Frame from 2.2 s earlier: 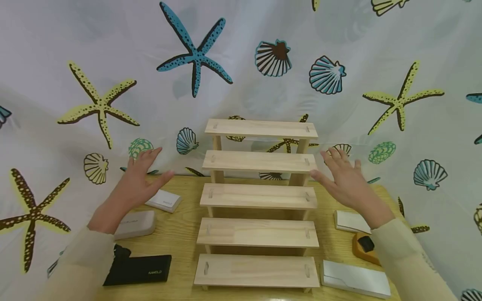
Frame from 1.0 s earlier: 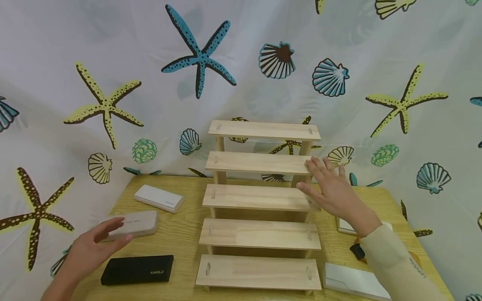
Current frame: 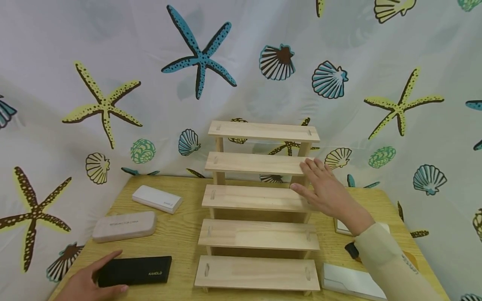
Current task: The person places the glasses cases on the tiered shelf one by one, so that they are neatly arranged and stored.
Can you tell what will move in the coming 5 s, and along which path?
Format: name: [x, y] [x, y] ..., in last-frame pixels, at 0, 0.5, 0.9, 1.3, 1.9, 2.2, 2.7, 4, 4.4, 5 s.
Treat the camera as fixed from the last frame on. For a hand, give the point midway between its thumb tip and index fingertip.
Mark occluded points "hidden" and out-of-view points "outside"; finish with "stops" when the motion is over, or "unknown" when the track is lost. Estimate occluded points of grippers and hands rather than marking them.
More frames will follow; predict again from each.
black glasses case: [136, 270] [135, 271] [136, 272] [134, 266] [138, 226] [145, 201] [163, 171] [251, 131] [268, 127] [287, 125]
left hand: [123, 254] [123, 258] [123, 261] [119, 256] [119, 219] [126, 199] [141, 173] [223, 133] [239, 130] [256, 127]

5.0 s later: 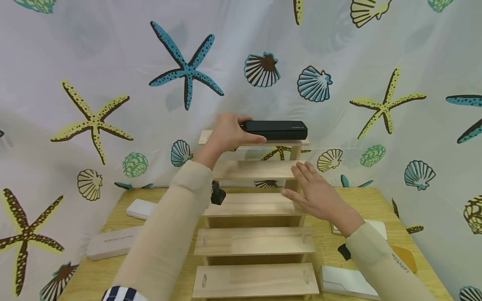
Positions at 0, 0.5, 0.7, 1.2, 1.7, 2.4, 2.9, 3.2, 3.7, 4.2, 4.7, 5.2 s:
left hand: [246, 133] [251, 134] [251, 134] [251, 132] [251, 129] [205, 130] [164, 157] [145, 174] [123, 200] [103, 219] [103, 226] [110, 233]

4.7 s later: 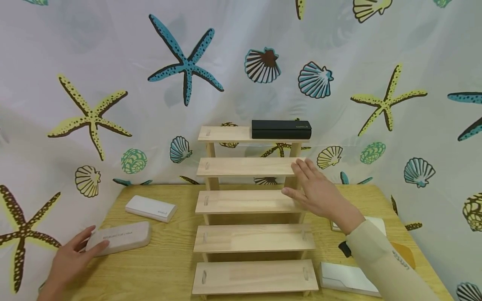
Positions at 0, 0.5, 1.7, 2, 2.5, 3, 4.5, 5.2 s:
pale pink rounded glasses case: [118, 237] [125, 237] [128, 237] [126, 228] [132, 196] [151, 161] [209, 132] [217, 130]
left hand: [102, 223] [108, 230] [115, 233] [113, 224] [117, 195] [133, 165] [189, 136] [196, 130]

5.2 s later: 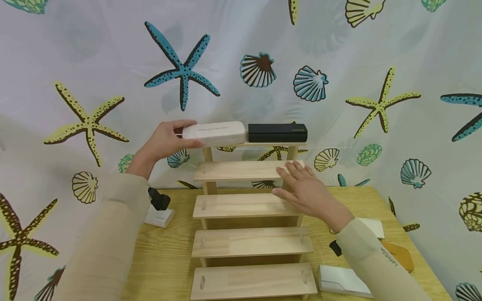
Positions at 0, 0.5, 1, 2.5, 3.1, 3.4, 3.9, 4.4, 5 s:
left hand: [192, 135] [194, 130] [194, 131] [139, 170] [133, 187] [135, 194] [140, 207] [138, 219] [143, 222]

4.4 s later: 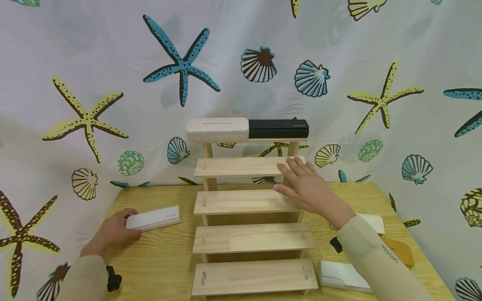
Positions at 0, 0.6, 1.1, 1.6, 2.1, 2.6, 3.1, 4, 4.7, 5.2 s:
white rectangular glasses case: [153, 219] [156, 219] [156, 215] [150, 203] [146, 188] [155, 180] [169, 174] [194, 166] [212, 160] [221, 162]
left hand: [139, 215] [143, 218] [142, 214] [136, 202] [131, 190] [138, 182] [149, 177] [173, 169] [188, 162] [197, 163]

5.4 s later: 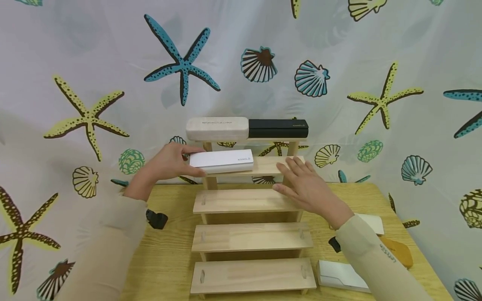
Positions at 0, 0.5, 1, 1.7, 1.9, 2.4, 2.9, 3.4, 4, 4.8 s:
left hand: [198, 162] [199, 162] [198, 161] [198, 161] [198, 161] [192, 156] [204, 192] [218, 202] [220, 206] [220, 206]

